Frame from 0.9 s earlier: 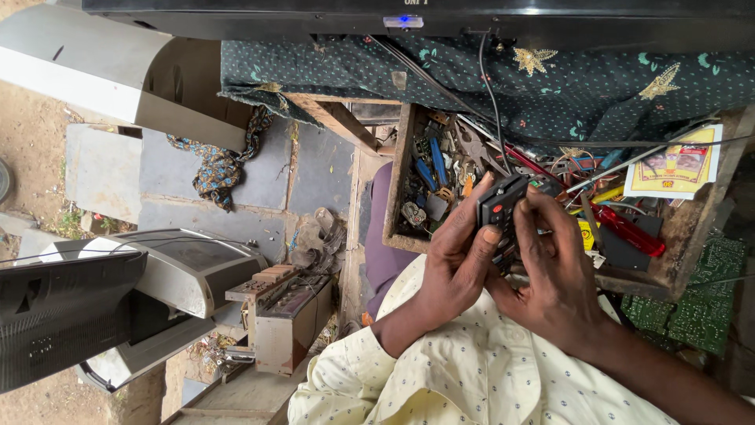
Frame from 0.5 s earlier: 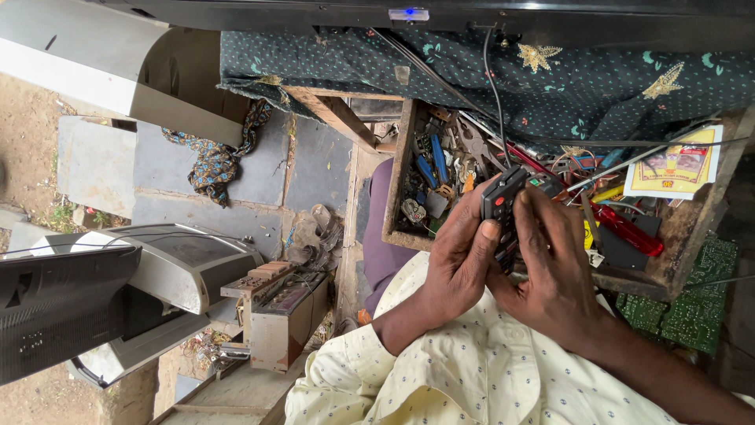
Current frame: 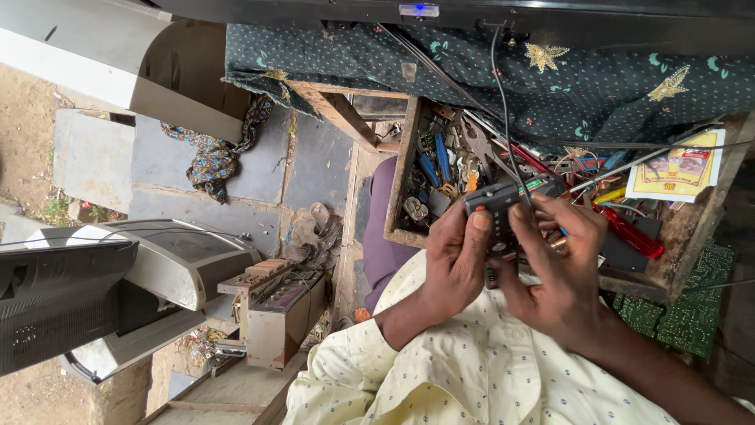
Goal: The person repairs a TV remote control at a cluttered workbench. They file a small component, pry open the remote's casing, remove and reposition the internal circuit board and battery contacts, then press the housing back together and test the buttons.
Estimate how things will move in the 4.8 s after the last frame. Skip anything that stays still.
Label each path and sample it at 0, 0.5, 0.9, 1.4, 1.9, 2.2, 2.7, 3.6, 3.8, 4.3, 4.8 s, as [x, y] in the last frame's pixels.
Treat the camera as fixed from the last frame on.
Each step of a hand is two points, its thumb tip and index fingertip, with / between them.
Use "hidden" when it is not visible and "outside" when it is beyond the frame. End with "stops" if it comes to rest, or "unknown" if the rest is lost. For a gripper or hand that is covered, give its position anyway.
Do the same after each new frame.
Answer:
black TV remote control: [500, 222] [522, 255] [523, 250] [481, 209] [487, 202] [495, 210] [491, 209] [503, 210] stops
left hand: [487, 215]/[505, 203] [510, 240]/[522, 226] [507, 233]/[527, 229] [430, 157]/[483, 157] [426, 147]/[472, 140] [443, 155]/[459, 127] [441, 167]/[440, 151] [472, 191]/[467, 154] [463, 198]/[477, 177] [470, 212]/[469, 182] [468, 194]/[472, 184]
right hand: [500, 253]/[521, 206] [543, 230]/[528, 208] [550, 222]/[533, 201] [496, 240]/[508, 191] [507, 246]/[499, 247] [532, 237]/[509, 235] [500, 230]/[513, 204] [503, 233]/[523, 217] [518, 220]/[526, 199] [520, 226]/[525, 207] [527, 230]/[528, 212]

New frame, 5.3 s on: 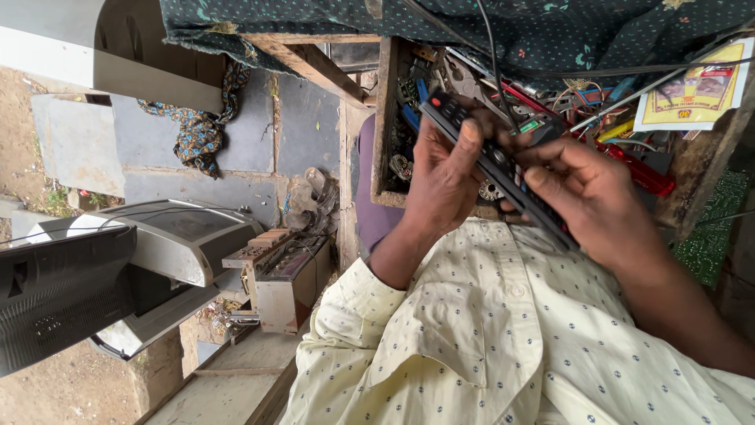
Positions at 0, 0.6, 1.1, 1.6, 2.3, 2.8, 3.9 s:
black TV remote control: [499, 169] [488, 160] [492, 160] [495, 162] [508, 160] [499, 146] [486, 136]
left hand: [470, 124]/[473, 111] [451, 116]/[441, 124] [476, 130]/[452, 133] [475, 140]/[470, 139] [486, 172]/[489, 147] [403, 145]/[408, 125] [441, 134]/[417, 85]
right hand: [525, 180]/[516, 159] [512, 173]/[520, 157] [503, 177]/[514, 156] [500, 175]/[507, 156] [514, 163]/[525, 151] [575, 163]/[597, 135] [588, 156]/[573, 132]

